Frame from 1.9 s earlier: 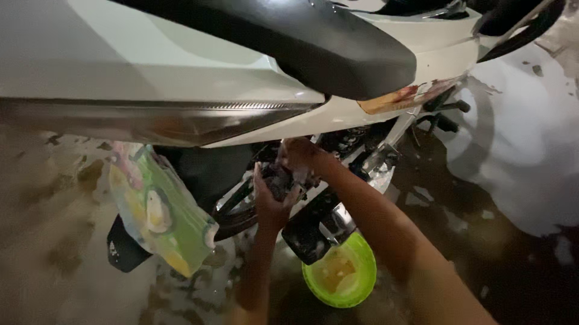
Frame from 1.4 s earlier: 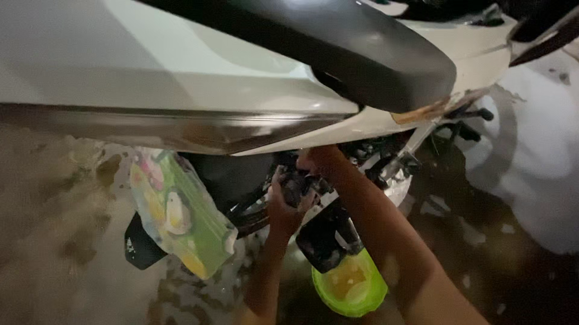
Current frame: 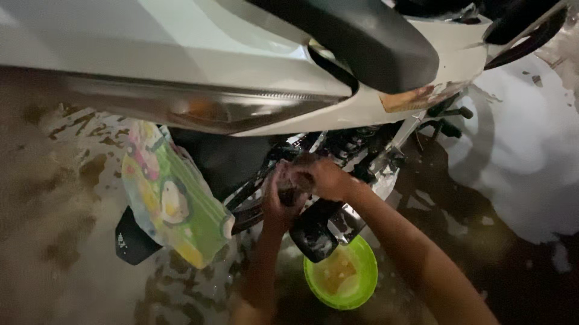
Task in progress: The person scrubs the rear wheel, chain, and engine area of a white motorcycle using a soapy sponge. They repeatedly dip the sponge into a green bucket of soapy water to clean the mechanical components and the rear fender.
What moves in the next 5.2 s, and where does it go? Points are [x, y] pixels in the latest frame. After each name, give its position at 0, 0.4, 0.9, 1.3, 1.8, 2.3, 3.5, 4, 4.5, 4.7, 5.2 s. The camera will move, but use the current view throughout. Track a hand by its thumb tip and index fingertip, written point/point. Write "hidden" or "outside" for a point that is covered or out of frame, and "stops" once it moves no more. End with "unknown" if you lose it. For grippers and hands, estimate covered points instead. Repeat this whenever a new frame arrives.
dark scouring pad: [293, 183] [298, 180] [295, 191] [282, 178] [277, 187] [280, 200] hidden [345, 249] [332, 252] hidden hidden
left hand: [304, 192]/[281, 166] [293, 184]/[283, 181] [287, 185]/[288, 173] [274, 179]/[266, 185] [264, 185]/[262, 181] [293, 213]/[278, 198] [329, 241]/[331, 232] [326, 272]/[321, 257] [326, 280]/[320, 272] [323, 268]/[318, 265] [316, 267]/[313, 269]
right hand: [296, 180]/[289, 174] [312, 202]/[310, 187] [313, 211]/[310, 202] [310, 197]/[304, 190] [312, 199]/[307, 191] [315, 196]/[307, 190] [332, 244]/[334, 232] [342, 247]/[340, 241] [328, 270]/[328, 250] [325, 271]/[325, 255] [319, 284]/[318, 257]

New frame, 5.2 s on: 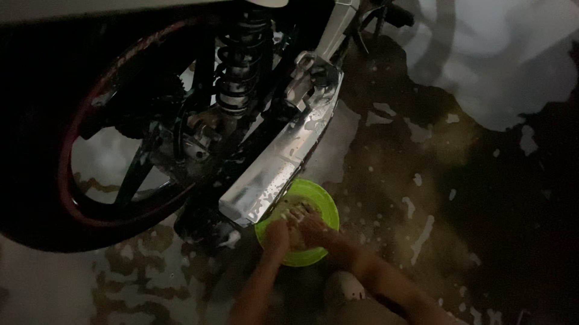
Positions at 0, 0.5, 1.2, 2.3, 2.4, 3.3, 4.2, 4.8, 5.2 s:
yellow sponge: [295, 224] [293, 222] [313, 198] hidden hidden hidden outside hidden hidden
left hand: [288, 221]/[286, 223] [290, 232]/[285, 224] [313, 217]/[294, 192] outside outside outside outside outside outside
right hand: [289, 240]/[284, 213] [293, 236]/[293, 226] [320, 211]/[315, 196] [172, 139]/[165, 131] [162, 147]/[146, 138] [48, 109]/[26, 90] [54, 162]/[37, 138] [30, 147]/outside [38, 56]/[8, 6]

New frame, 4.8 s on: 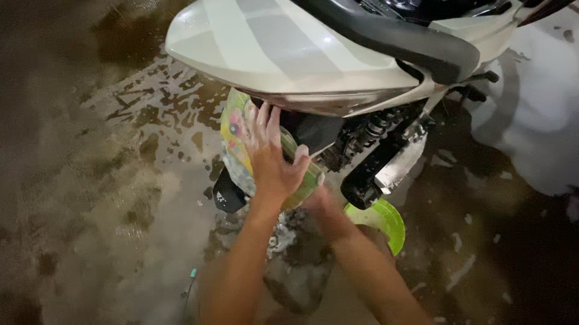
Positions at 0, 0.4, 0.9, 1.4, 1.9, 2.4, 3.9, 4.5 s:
yellow sponge: [320, 156] [324, 154] hidden hidden hidden hidden hidden [331, 149]
right hand: [321, 143]/[293, 120] [349, 116]/[319, 94] [323, 132]/[292, 99] [287, 167]/[265, 160] [321, 132]/[292, 103] [313, 145]/[282, 104] [329, 110]/[300, 82] [362, 122]/[328, 91]

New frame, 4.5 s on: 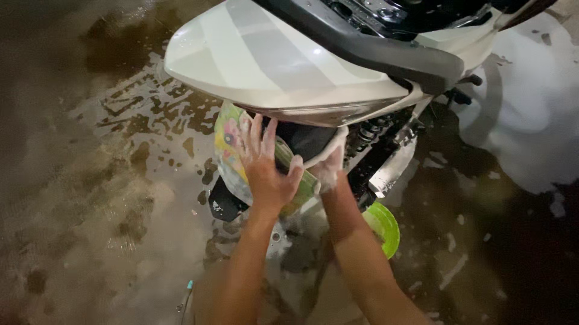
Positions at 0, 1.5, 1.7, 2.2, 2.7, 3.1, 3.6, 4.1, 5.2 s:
yellow sponge: [326, 155] hidden [322, 164] hidden hidden hidden [227, 220] [327, 161] hidden
left hand: [300, 160]/[275, 118] [303, 167]/[281, 129] [296, 172]/[272, 134] [293, 173]/[267, 137] [287, 179]/[266, 140] [276, 185]/[255, 144] [277, 186]/[255, 147] stops
right hand: [355, 129]/[322, 99] [298, 178]/[278, 162] [343, 143]/[321, 120] [283, 173]/[258, 154] [277, 174]/[258, 154] [322, 129]/[292, 99] [262, 180]/[245, 153] [348, 113]/[323, 86] [295, 127]/[271, 108]

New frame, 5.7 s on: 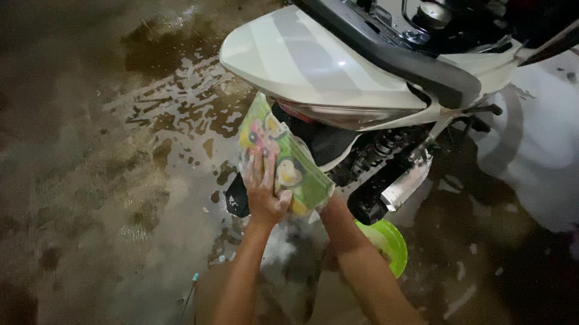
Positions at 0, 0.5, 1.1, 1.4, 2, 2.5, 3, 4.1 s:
yellow sponge: hidden hidden hidden [297, 214] hidden hidden [330, 170] [351, 150]
left hand: [285, 188]/[270, 151] [288, 189]/[272, 151] [287, 190]/[271, 151] [285, 190]/[270, 151] [287, 190]/[271, 154] [287, 191]/[272, 154] [286, 189]/[271, 154] [298, 179]/[276, 152]
right hand: [308, 139]/[287, 121] [315, 127]/[297, 107] [314, 122]/[298, 102] [297, 159]/[278, 143] [316, 168]/[301, 148] [331, 166]/[328, 146] [356, 155]/[330, 134] [349, 156]/[347, 142]

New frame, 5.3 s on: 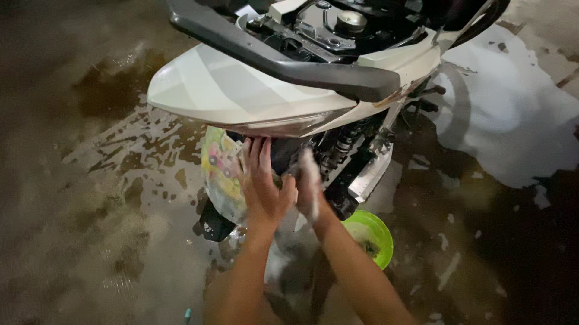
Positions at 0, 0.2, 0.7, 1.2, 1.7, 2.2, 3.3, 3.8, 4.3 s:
left hand: [284, 174]/[266, 136] [288, 172]/[265, 136] [291, 178]/[264, 139] [291, 176]/[263, 142] [288, 176]/[262, 140] [290, 179]/[263, 139] [265, 197]/[247, 171] [225, 213]/[205, 193] [224, 218]/[210, 194]
right hand: [307, 146]/[281, 146] [304, 145]/[287, 152] [309, 154]/[284, 146] [288, 168]/[275, 150] [298, 159]/[282, 154] [285, 172]/[268, 171] [272, 191]/[245, 164] [250, 215]/[236, 216] [244, 215]/[232, 217]

